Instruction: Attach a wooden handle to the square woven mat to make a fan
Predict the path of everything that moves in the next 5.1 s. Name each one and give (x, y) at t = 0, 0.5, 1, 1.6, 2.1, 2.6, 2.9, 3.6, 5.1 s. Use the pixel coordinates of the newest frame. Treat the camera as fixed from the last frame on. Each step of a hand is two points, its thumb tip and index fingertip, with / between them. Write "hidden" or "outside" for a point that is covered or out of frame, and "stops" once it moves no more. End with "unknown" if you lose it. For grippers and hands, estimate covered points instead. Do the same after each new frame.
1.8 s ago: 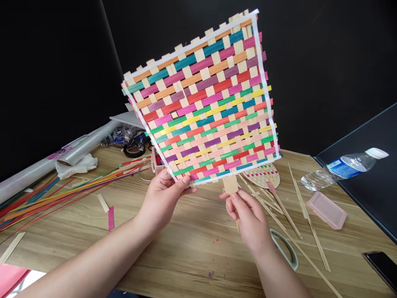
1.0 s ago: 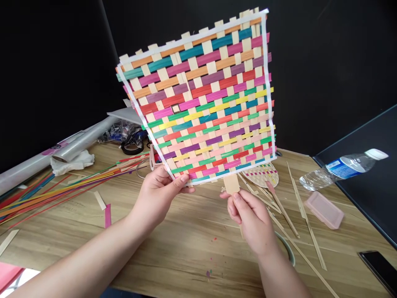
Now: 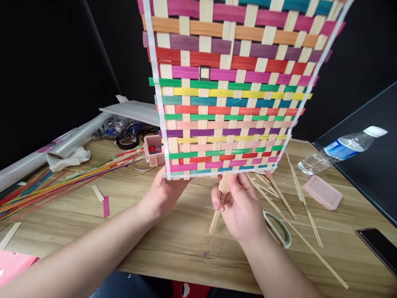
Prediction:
square colorful woven mat: (230, 93) (209, 107) (199, 109) (198, 108) (215, 109) (215, 118) (217, 112) (235, 102) (217, 103)
wooden fan handle: (221, 199) (211, 204) (205, 204) (204, 193) (206, 190) (198, 190) (198, 188) (199, 188) (203, 171)
left hand: (175, 185)/(197, 164) (200, 185)/(200, 181) (205, 192)/(198, 204) (200, 189)/(199, 173) (196, 185)/(200, 171) (193, 185)/(198, 167) (194, 183)/(198, 164) (208, 189)/(203, 188) (205, 175)/(204, 164)
right hand: (229, 172)/(223, 178) (210, 186)/(205, 192) (207, 197)/(197, 201) (210, 189)/(207, 186) (215, 184)/(221, 174) (209, 186)/(215, 179) (211, 184)/(216, 180) (216, 175)/(220, 169) (194, 183)/(194, 180)

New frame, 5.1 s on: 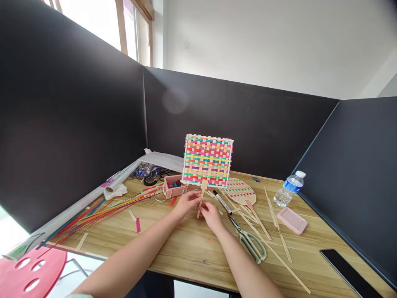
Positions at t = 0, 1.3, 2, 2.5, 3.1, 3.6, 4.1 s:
square colorful woven mat: (208, 161) (218, 154) (249, 159) (233, 158) (213, 160) (222, 158) (220, 154)
wooden fan handle: (202, 198) (213, 190) (226, 186) (224, 187) (218, 190) stops
left hand: (203, 199)/(202, 194) (194, 191)/(194, 193) (196, 195)/(195, 197) (198, 197)/(196, 199) (192, 190)/(193, 191) (190, 188)/(192, 189) (193, 191)/(193, 193)
right hand: (197, 206)/(196, 205) (210, 196)/(208, 195) (222, 192)/(222, 191) (223, 193)/(224, 192) (216, 196)/(214, 196) stops

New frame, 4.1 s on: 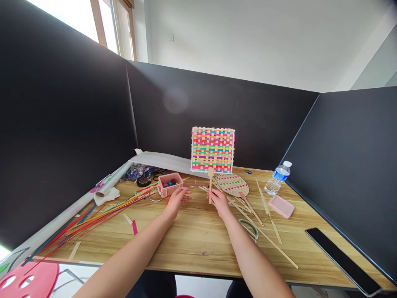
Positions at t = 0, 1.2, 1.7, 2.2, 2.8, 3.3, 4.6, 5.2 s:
square colorful woven mat: (213, 150) (195, 155) (171, 184) (187, 191) (196, 209) (200, 219) (193, 217) (193, 217)
wooden fan handle: (210, 184) (213, 183) (204, 192) (220, 195) (250, 192) (247, 196) (246, 201) (246, 201)
left hand: (188, 188)/(188, 190) (167, 178)/(177, 177) unknown
right hand: (208, 190)/(207, 190) (213, 188)/(212, 187) (209, 193)/(209, 193) (224, 196)/(224, 200) (256, 198)/(253, 201) (253, 201)/(251, 202) unknown

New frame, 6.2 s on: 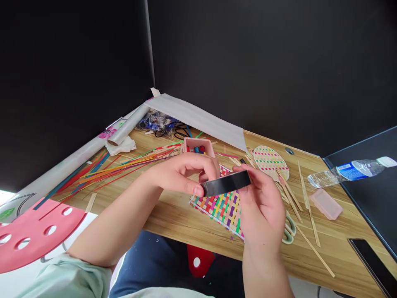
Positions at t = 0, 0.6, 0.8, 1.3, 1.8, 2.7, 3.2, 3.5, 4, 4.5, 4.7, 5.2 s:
black tape roll: (226, 183) (242, 196) (266, 221) (282, 267) (298, 289) (277, 271) (269, 282) (267, 280) (247, 273) (240, 274) (243, 276) (230, 284)
left hand: (206, 194)/(208, 190) (236, 201)/(240, 191) (255, 227)/(274, 201) (278, 297)/(282, 281) outside (263, 275)/(265, 281) (252, 275)/(249, 280) (251, 266)/(246, 272) (238, 272)/(232, 275) (236, 272)/(223, 274) (229, 260)/(216, 262) (217, 263)/(216, 272)
right hand: (238, 185)/(244, 166) (248, 213)/(266, 195) (275, 236)/(283, 227) (286, 290)/(306, 287) outside (265, 278)/(271, 286) (263, 282)/(272, 280) (262, 283)/(271, 278) (244, 283)/(246, 279) (240, 290)/(248, 288) (245, 295)/(255, 292) outside/(243, 294)

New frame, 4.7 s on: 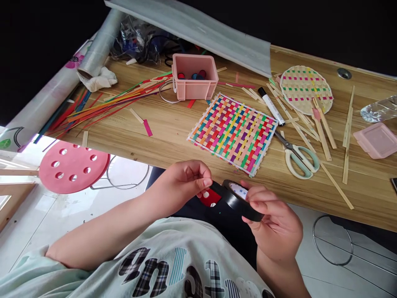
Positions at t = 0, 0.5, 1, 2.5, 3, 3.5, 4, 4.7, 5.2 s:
black tape roll: (242, 199) (226, 204) (210, 209) (211, 147) (210, 141) (214, 144) stops
left hand: (221, 180)/(209, 185) (206, 182)/(203, 190) (193, 192)/(184, 207) (184, 134)/(184, 134) (182, 133)/(183, 134) (179, 131)/(182, 134) (180, 132)/(184, 136) (183, 133)/(187, 132) (188, 153)/(197, 142)
right hand: (241, 212)/(251, 210) (249, 235)/(239, 212) (226, 205)/(219, 214) (216, 162)/(209, 138) (218, 152)/(210, 130) unknown

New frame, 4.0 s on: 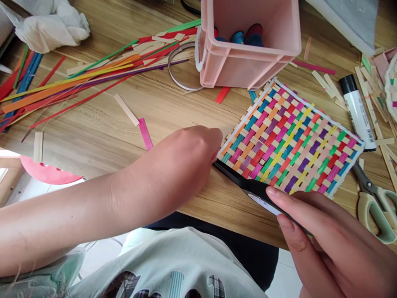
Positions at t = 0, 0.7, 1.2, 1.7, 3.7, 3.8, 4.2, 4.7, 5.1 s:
black tape roll: (276, 203) (274, 200) (269, 196) (287, 211) (305, 210) (305, 210) (305, 212) (310, 216) (305, 215)
left hand: (202, 153)/(210, 162) (209, 161)/(216, 158) (213, 192)/(229, 172) (219, 189)/(226, 173) (221, 195)/(233, 177) (223, 197)/(234, 178) (237, 211)/(240, 177) (239, 203)/(241, 176) (240, 209)/(249, 179)
right hand: (288, 219)/(271, 187) (285, 220)/(269, 187) (282, 216)/(264, 183) unknown

